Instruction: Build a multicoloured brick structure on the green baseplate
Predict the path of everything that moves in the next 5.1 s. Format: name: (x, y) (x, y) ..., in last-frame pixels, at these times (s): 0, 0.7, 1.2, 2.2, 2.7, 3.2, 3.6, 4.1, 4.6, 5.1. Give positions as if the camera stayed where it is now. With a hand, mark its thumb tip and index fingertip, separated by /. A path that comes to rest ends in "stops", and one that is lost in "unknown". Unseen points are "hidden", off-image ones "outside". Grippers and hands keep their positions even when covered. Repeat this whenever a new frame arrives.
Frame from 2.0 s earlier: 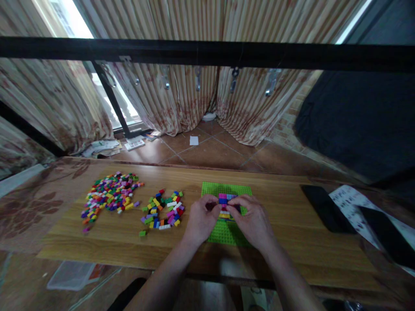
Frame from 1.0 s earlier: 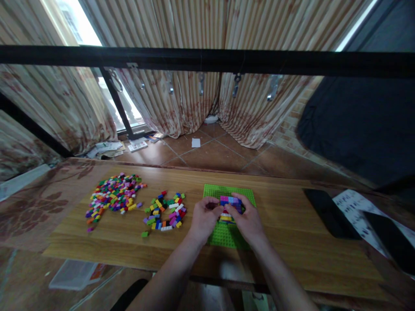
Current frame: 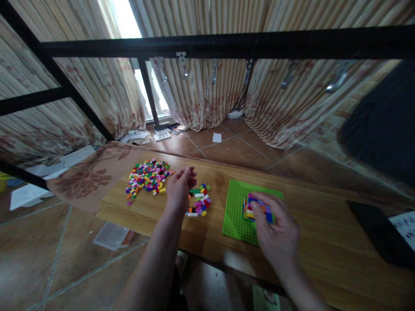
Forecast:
magenta brick: hidden (197, 205) (200, 208) (247, 203) (251, 206) stops
left hand: (194, 168)/(194, 170) (181, 170)/(181, 170) (183, 171)/(183, 171) (245, 203)/(247, 208) (249, 204)/(250, 208) (253, 204)/(251, 206) (253, 203)/(250, 205) (255, 203)/(250, 205) (251, 197)/(249, 204) (252, 202)/(250, 205)
right hand: (257, 205)/(252, 196) (199, 215)/(192, 208) (202, 212)/(200, 205) (250, 205)/(244, 202) (255, 208)/(251, 209) (256, 207)/(253, 209) (259, 204)/(256, 208) (259, 204)/(255, 208) (282, 198)/(276, 199) (269, 204)/(266, 198)

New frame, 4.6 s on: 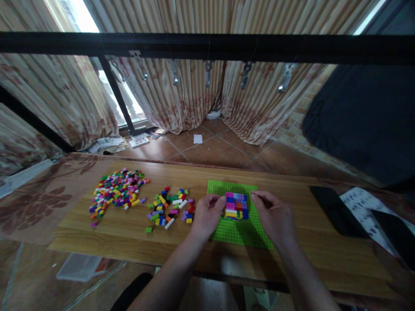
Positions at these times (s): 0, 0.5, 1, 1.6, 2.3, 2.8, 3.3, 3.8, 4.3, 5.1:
long white brick: (170, 223) (170, 223) hidden hidden (174, 223) (193, 218) (223, 201) (240, 203) (237, 206) (236, 205)
left hand: (226, 199)/(226, 206) (229, 204)/(227, 206) (190, 183)/(194, 188) (134, 180)/(138, 179) (156, 181)/(157, 180) (183, 186)/(182, 184) (203, 195)/(202, 193) (221, 202)/(222, 200) (226, 204)/(229, 202) (234, 210)/(228, 199)
right hand: (254, 196)/(250, 197) (245, 203)/(242, 197) (222, 208)/(217, 202) (170, 230)/(163, 230) (175, 226)/(170, 226) (197, 221)/(185, 214) (226, 206)/(219, 199) (242, 205)/(237, 197) (242, 202)/(237, 203) (240, 202)/(237, 202)

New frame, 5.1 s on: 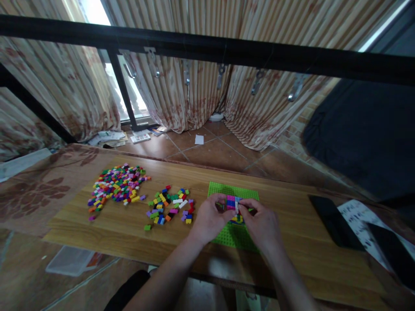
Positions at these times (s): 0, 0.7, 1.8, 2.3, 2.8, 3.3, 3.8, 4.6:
white brick: (183, 204) (183, 204) hidden (180, 199) (226, 204) (246, 203) (240, 207) (243, 209)
left hand: (235, 212)/(229, 200) (235, 215)/(232, 195) (183, 204)/(185, 203) (186, 199)/(188, 200) (227, 201)/(230, 200) (225, 197)/(225, 195) (227, 203)/(228, 200) (228, 204)/(229, 201)
right hand: (241, 204)/(238, 205) (240, 205)/(234, 206) (249, 202)/(247, 200) (248, 201)/(245, 200) (227, 215)/(225, 198) (247, 208)/(244, 199) (240, 212)/(236, 200) (246, 210)/(245, 209)

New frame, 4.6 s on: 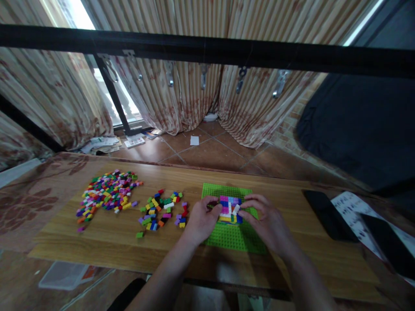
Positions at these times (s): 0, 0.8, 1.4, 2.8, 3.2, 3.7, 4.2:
white brick: (236, 209) (236, 207) (227, 208) (232, 208) (231, 202) (232, 206) (232, 210)
left hand: (221, 206)/(223, 202) (222, 207)/(223, 203) (228, 201)/(224, 195) (228, 206)/(221, 197) (232, 205)/(219, 194) (230, 205)/(221, 194) (217, 196)/(214, 192)
right hand: (240, 210)/(239, 209) (239, 209)/(239, 211) (228, 213)/(225, 209) (233, 214)/(230, 201) (234, 213)/(231, 201) (234, 216)/(231, 201) (244, 207)/(244, 195)

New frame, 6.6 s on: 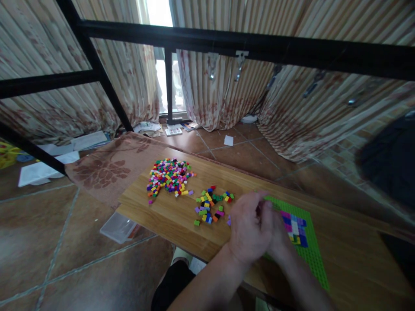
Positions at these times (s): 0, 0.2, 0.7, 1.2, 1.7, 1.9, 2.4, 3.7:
white brick: (263, 205) (275, 206) (243, 218) (233, 211) (229, 208) (227, 207) (223, 204) (223, 204)
lime green brick: hidden hidden hidden hidden (241, 213) (256, 223) (325, 234) (301, 221)
left hand: (269, 205)/(273, 198) (270, 202)/(265, 194) (228, 198)/(231, 199) (198, 213)/(204, 209) (247, 214)/(244, 211) (264, 223)/(259, 218) (291, 232)/(285, 230) (283, 219)/(282, 215)
right hand: (251, 207)/(247, 207) (275, 210)/(271, 207) (249, 222)/(244, 223) (236, 215)/(233, 215) (247, 223)/(245, 209) (260, 231)/(259, 215) (327, 242)/(324, 226) (307, 221)/(302, 220)

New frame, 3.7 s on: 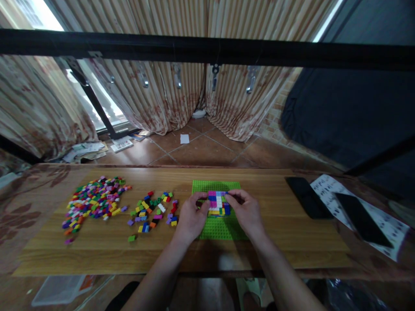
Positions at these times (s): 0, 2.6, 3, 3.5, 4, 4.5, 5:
blue brick: hidden hidden hidden hidden hidden (163, 203) (184, 206)
left hand: (210, 201)/(211, 197) (191, 198)/(195, 194) (150, 197)/(154, 192) (139, 223)/(145, 214) (142, 212)/(145, 214) (164, 205)/(165, 207) (180, 207)/(183, 206)
right hand: (226, 195)/(227, 195) (233, 193)/(230, 187) (240, 189)/(238, 187) (236, 191)/(236, 188) (237, 189)/(237, 186) (218, 200)/(214, 193) (183, 211)/(178, 205)

